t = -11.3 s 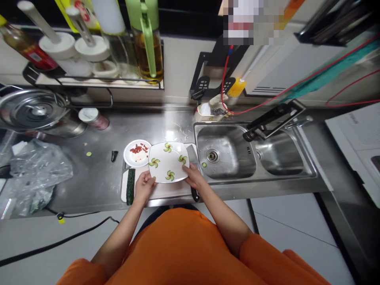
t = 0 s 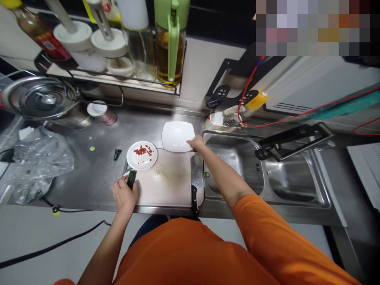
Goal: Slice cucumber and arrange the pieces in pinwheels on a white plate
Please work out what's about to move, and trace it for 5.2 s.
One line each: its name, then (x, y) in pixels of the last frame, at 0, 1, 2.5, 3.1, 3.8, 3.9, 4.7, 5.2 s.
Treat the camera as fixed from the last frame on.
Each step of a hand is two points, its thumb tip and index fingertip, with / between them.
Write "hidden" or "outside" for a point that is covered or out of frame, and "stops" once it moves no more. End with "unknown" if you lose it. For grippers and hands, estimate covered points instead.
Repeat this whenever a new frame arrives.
dark green cucumber: (130, 183) (169, 184) (165, 185) stops
black-handled kitchen knife: (194, 184) (197, 177) (188, 187) (189, 189) (187, 185) (187, 185) (189, 187) (189, 190)
left hand: (135, 181)/(127, 176) (171, 185)/(173, 177) (175, 184)/(178, 179) stops

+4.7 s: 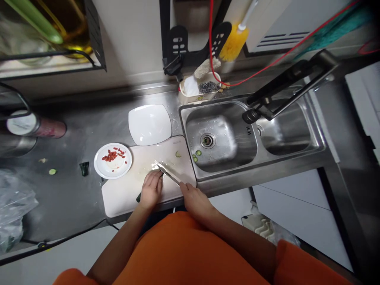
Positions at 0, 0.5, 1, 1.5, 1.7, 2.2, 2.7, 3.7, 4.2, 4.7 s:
black-handled kitchen knife: (176, 179) (176, 182) (174, 180) (168, 174) (170, 173) (175, 183) (175, 183) (167, 174) (174, 180) (176, 184)
right hand: (189, 193)/(180, 186) (191, 197)/(182, 192) (188, 194)/(180, 190) (178, 184)/(173, 182) (182, 186)/(176, 182) (189, 197)/(181, 190) (189, 196)/(181, 191) (177, 183)/(172, 181) (188, 194)/(181, 190) (189, 197)/(182, 192)

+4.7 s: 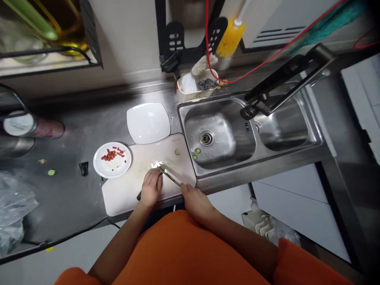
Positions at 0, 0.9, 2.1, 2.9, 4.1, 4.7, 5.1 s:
black-handled kitchen knife: (176, 181) (169, 173) (174, 180) (171, 176) (174, 180) (174, 181) (171, 176)
bunch of thin cucumber slices: hidden (163, 164) (170, 161) stops
right hand: (190, 194)/(182, 190) (181, 184)/(175, 182) (187, 192)/(181, 189) (183, 187)/(178, 186) (187, 192)/(181, 189) (187, 193)/(180, 190) (182, 187)/(177, 185)

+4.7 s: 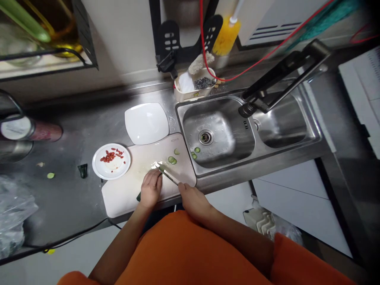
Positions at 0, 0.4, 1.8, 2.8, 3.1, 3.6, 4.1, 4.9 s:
black-handled kitchen knife: (174, 180) (170, 176) (174, 181) (167, 173) (171, 170) (174, 181) (175, 182) (168, 174)
right hand: (187, 192)/(180, 190) (182, 187)/(177, 185) (187, 193)/(181, 191) (178, 182)/(173, 181) (182, 184)/(177, 181) (186, 192)/(180, 190) (187, 193)/(181, 191) (178, 185)/(174, 183)

